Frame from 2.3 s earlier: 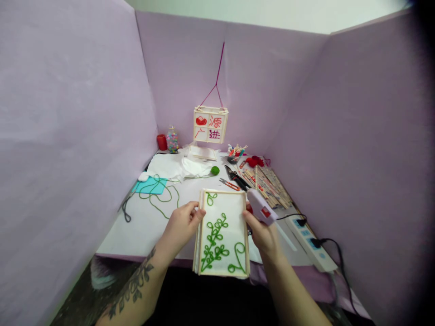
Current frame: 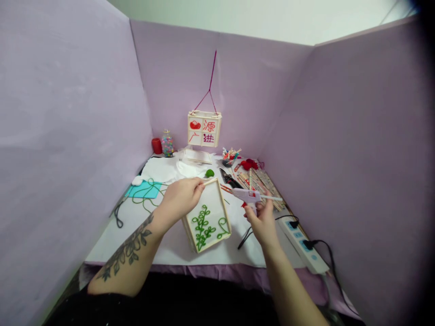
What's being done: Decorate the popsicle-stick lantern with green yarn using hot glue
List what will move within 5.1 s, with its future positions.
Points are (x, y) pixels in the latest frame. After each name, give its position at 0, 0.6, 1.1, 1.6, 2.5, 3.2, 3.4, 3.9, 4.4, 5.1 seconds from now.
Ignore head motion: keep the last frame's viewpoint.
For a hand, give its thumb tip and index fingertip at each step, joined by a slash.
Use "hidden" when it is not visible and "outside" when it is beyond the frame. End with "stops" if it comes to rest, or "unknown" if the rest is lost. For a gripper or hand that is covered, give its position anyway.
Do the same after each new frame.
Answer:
popsicle-stick lantern with green vines: (207, 216) (207, 223) stops
lilac hot glue gun: (248, 197) (252, 192) (238, 186) (235, 185) (234, 186) (233, 185) (233, 185) (237, 186) (235, 185) (233, 184)
right hand: (245, 205)/(261, 192) (250, 203)/(298, 186) (237, 195)/(276, 174) (235, 195)/(270, 174) (234, 195)/(267, 173) (233, 195)/(264, 174) (234, 194)/(264, 173) (234, 195)/(278, 176) (235, 191)/(272, 173) (237, 193)/(266, 173)

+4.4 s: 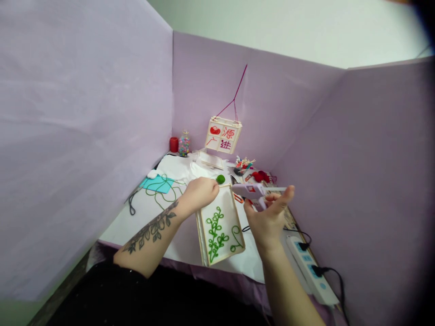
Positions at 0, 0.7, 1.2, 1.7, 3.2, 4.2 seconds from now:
lilac hot glue gun: (251, 192) (249, 193) (249, 194) (250, 197) (248, 210) (253, 207)
right hand: (249, 199)/(292, 186) (250, 201)/(286, 185) (251, 202)/(285, 186) (250, 203)/(284, 188) (250, 211)/(282, 193) (252, 208)/(285, 191)

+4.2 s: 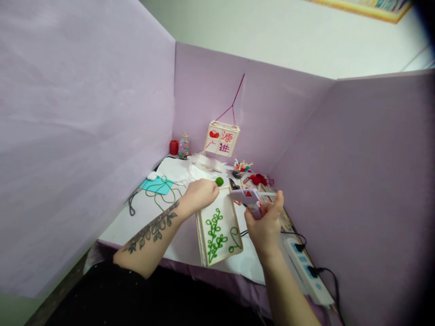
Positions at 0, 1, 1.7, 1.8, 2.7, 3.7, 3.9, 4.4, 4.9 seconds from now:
popsicle-stick lantern with green vines: (218, 226) (195, 208) (196, 213) (196, 215) (211, 199) stops
lilac hot glue gun: (247, 198) (264, 218) (254, 223) (250, 224) stops
short piece of green yarn: hidden (230, 205) (221, 203) (220, 202) (210, 182) (209, 194) stops
left hand: (215, 188)/(214, 196) (197, 178)/(194, 185) (198, 181)/(196, 188) (197, 182)/(195, 191) (193, 191)/(196, 192) (198, 194)/(201, 193) stops
right hand: (249, 209)/(280, 191) (253, 224)/(275, 215) (222, 205)/(219, 205) (217, 202)/(218, 201) (212, 187)/(212, 190) (214, 186)/(215, 190) stops

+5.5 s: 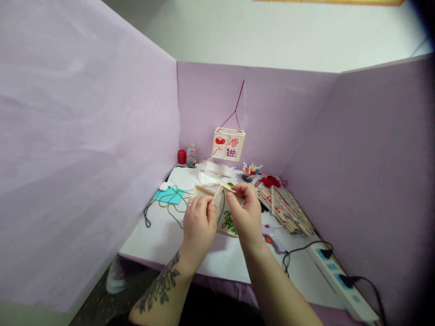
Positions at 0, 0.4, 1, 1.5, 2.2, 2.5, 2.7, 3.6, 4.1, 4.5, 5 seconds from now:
popsicle-stick lantern with green vines: (227, 210) (228, 209) (232, 214) (234, 209) (238, 210) (237, 210) (237, 210) (240, 212) stops
short piece of green yarn: (224, 205) (226, 205) (224, 206) (228, 197) (229, 200) (230, 201) (231, 207) (231, 201) (235, 201) (235, 201) (238, 203)
left hand: (211, 203)/(214, 203) (215, 205)/(217, 205) (210, 202)/(213, 203) (215, 205)/(218, 204) (216, 205)/(220, 206) (216, 205)/(220, 206) (216, 205)/(219, 204) (218, 207)/(220, 206) stops
right hand: (229, 193)/(232, 190) (229, 193)/(232, 189) (242, 201)/(241, 202) (231, 204)/(231, 208) (233, 206)/(230, 197) (234, 206)/(232, 195) (240, 208)/(239, 202) (235, 206)/(236, 208) (242, 203)/(241, 206) (242, 204)/(248, 206) (250, 205)/(254, 211)

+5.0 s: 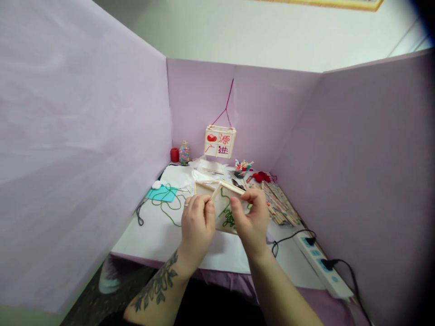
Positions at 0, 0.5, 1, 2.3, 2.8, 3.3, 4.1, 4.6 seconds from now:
popsicle-stick lantern with green vines: (227, 208) (227, 205) (225, 207) (231, 219) (228, 232) stops
short piece of green yarn: (226, 197) (226, 196) (225, 196) (222, 196) (219, 196) (229, 197) (236, 198) (233, 201)
left hand: (209, 203)/(212, 201) (209, 201)/(213, 200) (207, 201)/(210, 200) (207, 202)/(211, 202) (204, 198)/(207, 205) (216, 192)/(215, 202) (223, 191)/(222, 200) (221, 196)/(221, 199)
right hand: (237, 198)/(241, 204) (230, 200)/(232, 202) (234, 201)/(231, 200) (256, 168)/(255, 169) (266, 199)/(270, 198) (263, 221)/(264, 224) (255, 209)/(250, 212) (240, 212)/(235, 203)

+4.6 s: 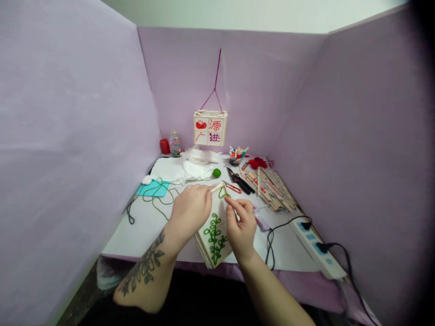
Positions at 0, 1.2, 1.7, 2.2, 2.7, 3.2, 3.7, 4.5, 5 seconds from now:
popsicle-stick lantern with green vines: (215, 226) (216, 226) (217, 227) (217, 227) (215, 228) (214, 228) (215, 228) (204, 230) (205, 227)
short piece of green yarn: (222, 195) (222, 195) (222, 195) (223, 195) (218, 196) (219, 195) (219, 191) (199, 196) (198, 193)
left hand: (209, 191)/(210, 194) (206, 193)/(209, 195) (206, 194)/(209, 196) (207, 194)/(210, 196) (205, 195)/(208, 196) (204, 195)/(212, 188) (200, 203)/(220, 196) (180, 203)/(188, 198) (179, 204)/(190, 196)
right hand: (231, 207)/(224, 197) (247, 200)/(247, 205) (242, 196)/(239, 192) (234, 199)/(231, 200) (224, 203)/(217, 200) (227, 202)/(218, 198) (225, 199)/(216, 196) (227, 189)/(230, 184) (229, 188)/(232, 185)

